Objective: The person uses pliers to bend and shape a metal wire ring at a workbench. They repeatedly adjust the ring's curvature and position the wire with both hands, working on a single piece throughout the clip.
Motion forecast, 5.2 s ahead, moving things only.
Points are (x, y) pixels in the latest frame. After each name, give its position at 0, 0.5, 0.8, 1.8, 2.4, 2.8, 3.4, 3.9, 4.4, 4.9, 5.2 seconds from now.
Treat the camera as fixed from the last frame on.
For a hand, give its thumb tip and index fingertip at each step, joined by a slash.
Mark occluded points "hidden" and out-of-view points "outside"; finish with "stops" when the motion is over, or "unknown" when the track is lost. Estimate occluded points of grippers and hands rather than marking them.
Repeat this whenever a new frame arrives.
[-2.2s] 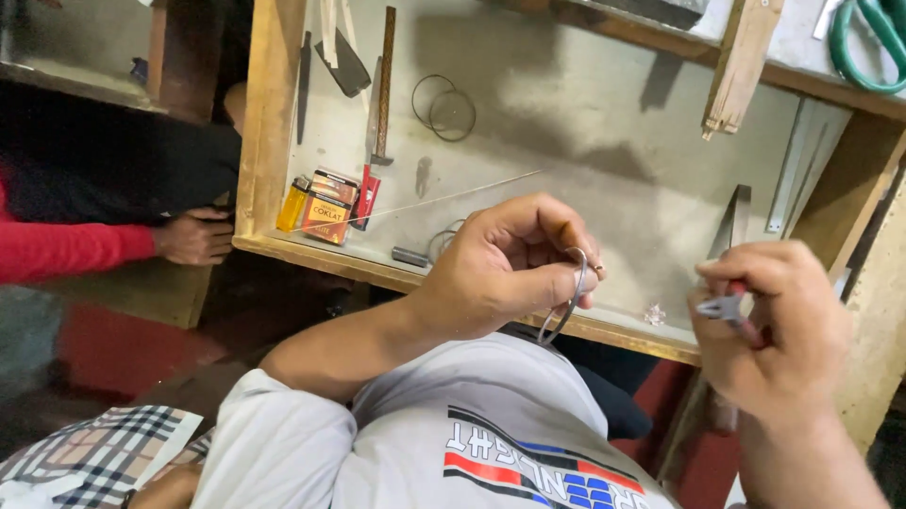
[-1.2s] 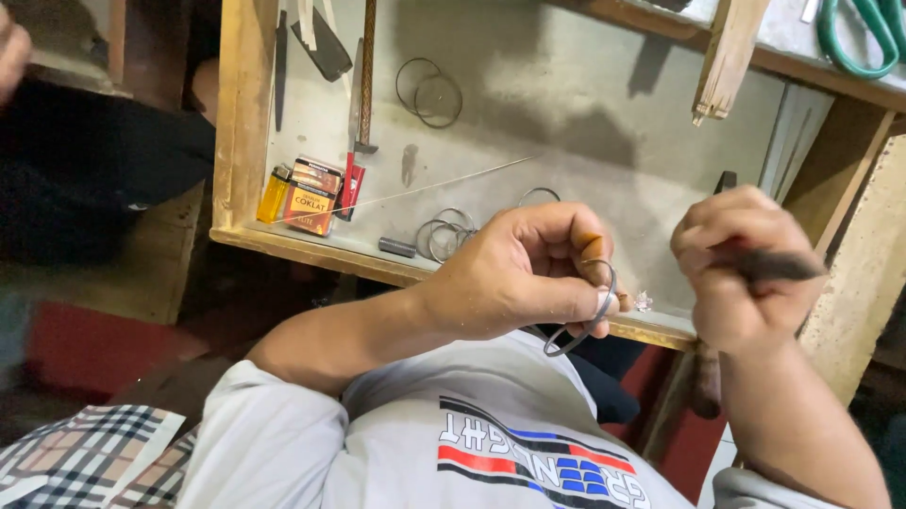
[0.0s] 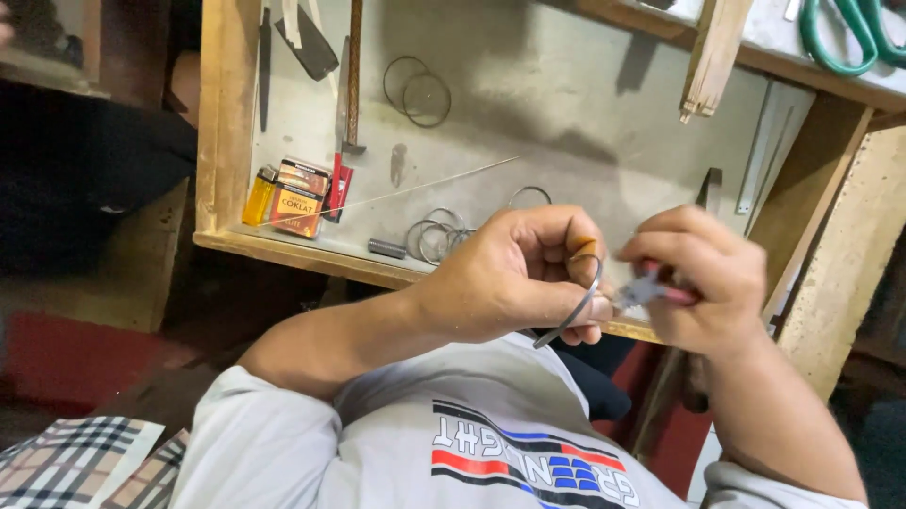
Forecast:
open metal wire hoop: (572, 303) (569, 292) (607, 314) (617, 267) (623, 267) (623, 270) (617, 270) (612, 259) (612, 279) (608, 274) (611, 270)
red-handled round-nose pliers: (647, 290) (719, 256) (698, 325) (699, 313) (682, 308) (681, 312) (675, 311) (670, 310) (669, 318) (662, 308) (667, 314)
left hand: (610, 313)/(580, 278) (609, 300)/(576, 268) (595, 280)/(595, 276) (606, 277)/(616, 265) (614, 287)/(622, 274) (614, 288)/(624, 279) (605, 290)/(611, 278) (592, 277)/(610, 267) (588, 295)/(608, 287) (580, 281)/(599, 279) (585, 292)/(605, 290)
right hand: (660, 270)/(623, 255) (690, 262)/(669, 246) (621, 360)/(621, 307) (674, 321)/(658, 290) (686, 321)/(655, 281) (693, 327)/(658, 282) (690, 329)/(653, 280) (679, 320)/(662, 282) (687, 332)/(663, 288) (671, 311)/(655, 283) (690, 321)/(658, 284)

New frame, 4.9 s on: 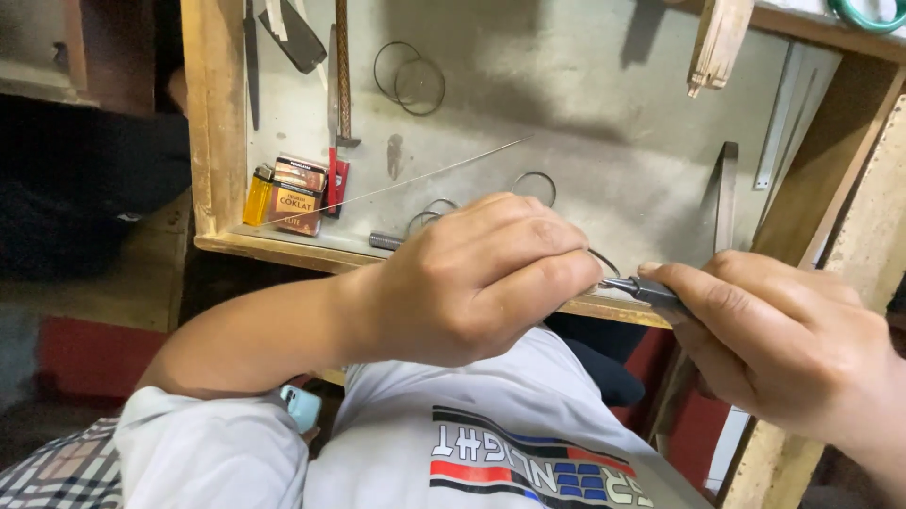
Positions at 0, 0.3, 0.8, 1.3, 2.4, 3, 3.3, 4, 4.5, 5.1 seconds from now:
open metal wire hoop: (597, 264) (600, 260) (603, 252) (594, 245) (620, 264) (565, 274) (567, 294) (598, 307) (607, 319) (621, 322)
red-handled round-nose pliers: (664, 294) (669, 301) (678, 288) (670, 295) (694, 281) (696, 261) (685, 267) (717, 246) (731, 258) (726, 269)
left hand: (566, 274)/(589, 269) (573, 285)/(597, 280) (565, 277)/(598, 253) (555, 300)/(596, 270) (572, 288)/(597, 259) (593, 256)/(602, 235) (598, 270)/(610, 254) (602, 282)/(590, 262) (604, 296)/(590, 269) (591, 300)/(601, 280)
right hand: (674, 297)/(656, 268) (694, 307)/(659, 268) (694, 294)/(669, 252) (684, 305)/(664, 258) (720, 268)/(686, 240) (701, 246)/(675, 229) (666, 258)/(668, 241) (752, 215)/(718, 198) (748, 246)/(720, 199) (749, 250)/(733, 207)

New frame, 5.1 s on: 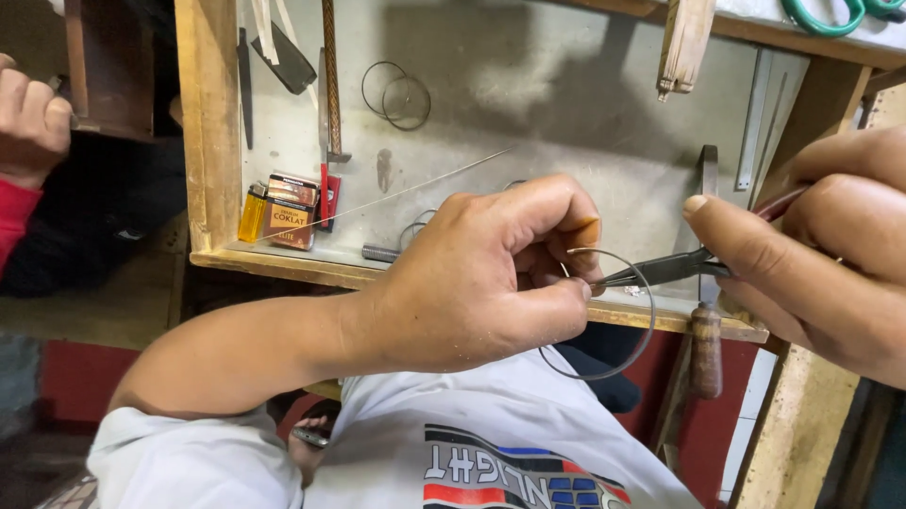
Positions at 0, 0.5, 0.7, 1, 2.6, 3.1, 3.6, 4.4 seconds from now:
open metal wire hoop: (596, 312) (596, 312) (591, 309) (593, 319) (598, 338) (599, 332) (594, 322) (573, 311)
red-handled round-nose pliers: (699, 262) (699, 272) (700, 278) (716, 270) hidden hidden hidden (713, 293)
left hand: (567, 293)/(575, 272) (564, 299)/(575, 275) (563, 306)/(571, 273) (583, 315)/(575, 284) (599, 337)/(588, 312) (596, 335)/(593, 305) (579, 301)/(576, 285) (603, 297)/(582, 267)
right hand: (721, 242)/(701, 201) (731, 278)/(708, 210) (729, 273)/(720, 213) (745, 275)/(717, 202) unknown

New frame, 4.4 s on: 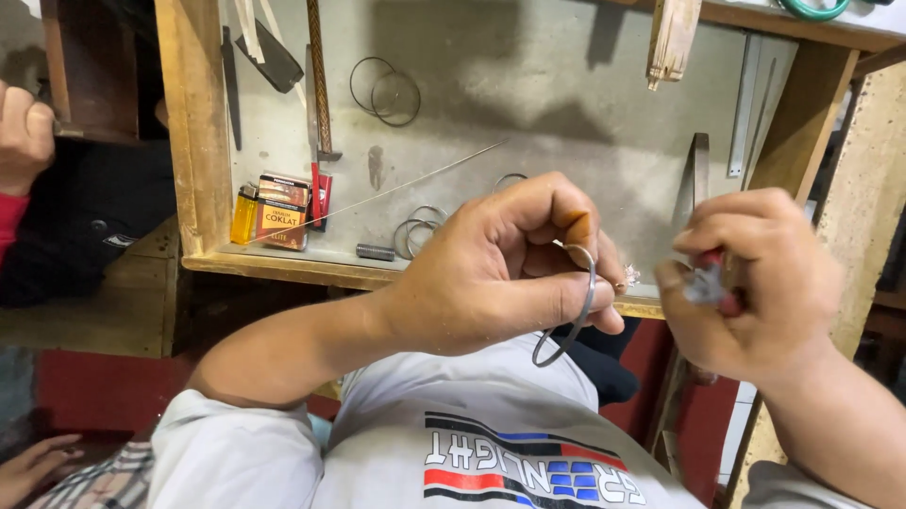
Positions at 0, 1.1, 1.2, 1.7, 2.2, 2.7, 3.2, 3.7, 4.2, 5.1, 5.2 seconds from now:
open metal wire hoop: (566, 305) (576, 315) (573, 314) (590, 313) (593, 277) (604, 247) (610, 257) (610, 253) (603, 248) (618, 265) (618, 261)
red-handled round-nose pliers: (706, 283) (660, 286) (770, 257) (799, 248) (710, 330) (707, 286) (679, 296) (678, 299) (677, 309) (671, 298) (673, 293)
left hand: (596, 290)/(574, 261) (614, 316)/(589, 281) (609, 317)/(584, 280) (599, 280)/(600, 268) (599, 266)/(607, 238) (601, 259)/(601, 253) (609, 273)/(610, 267) (604, 277)/(616, 275) (596, 288)/(609, 274) (607, 281)/(600, 259) (605, 277)/(601, 258)
right hand: (671, 258)/(681, 244) (683, 249)/(639, 228) (694, 246)/(655, 227) (694, 279)/(669, 255) (626, 312)/(629, 295) (677, 282)/(645, 249) (682, 300)/(647, 265) (686, 306)/(650, 270) (667, 320)/(644, 283) (700, 288)/(666, 252) (697, 282)/(667, 249)

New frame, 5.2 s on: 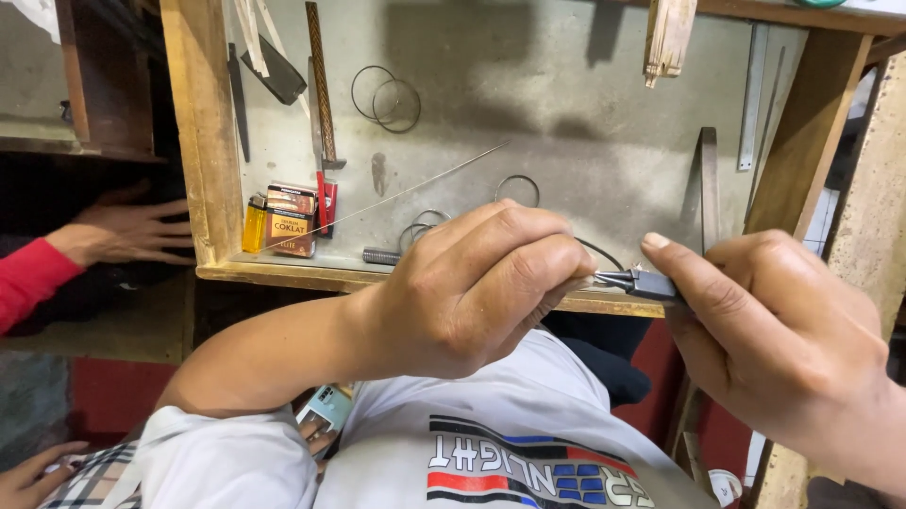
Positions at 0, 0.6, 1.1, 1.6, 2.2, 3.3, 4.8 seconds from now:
open metal wire hoop: (595, 256) (595, 263) (595, 260) (594, 257) (563, 286) (579, 292) (546, 295)
red-handled round-nose pliers: (665, 287) (675, 284) (679, 279) (677, 286) (703, 264) (700, 255) (732, 231)
left hand: (582, 272)/(579, 253) (566, 260)/(571, 246) (570, 266)/(575, 248) (565, 265)/(577, 248) (563, 261)/(592, 242) (573, 263)/(587, 245) (589, 276)/(549, 267)
right hand: (690, 275)/(658, 243) (683, 281)/(684, 233) (693, 270)/(687, 223) (680, 285)/(690, 235) (729, 246)/(704, 213) (694, 238)/(687, 224) (669, 216)/(667, 211)

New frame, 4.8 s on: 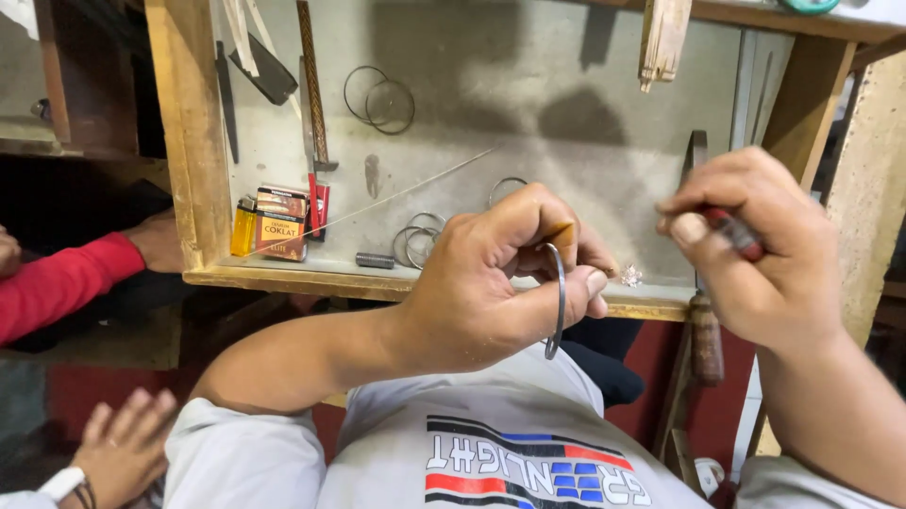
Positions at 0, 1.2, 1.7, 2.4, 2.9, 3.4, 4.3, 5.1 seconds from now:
open metal wire hoop: (553, 300) (575, 356) (572, 345) (569, 342) (546, 319) (548, 322) (525, 281) (539, 337)
red-handled round-nose pliers: (733, 233) (712, 278) (705, 286) (694, 274) (676, 280) (679, 270) (709, 251) (687, 272)
left hand: (596, 280)/(557, 271) (584, 320)/(586, 300) (571, 287)/(575, 292) (579, 288)/(574, 288) (542, 275)/(542, 273) (545, 271)/(546, 274) (556, 264)/(519, 255) (562, 275)/(532, 292)
right hand: (671, 218)/(669, 213) (727, 259)/(704, 227) (713, 273)/(702, 230) (695, 307)/(689, 214) (636, 408)/(686, 216) (642, 406)/(688, 210) (695, 263)/(655, 230) (719, 263)/(691, 215)

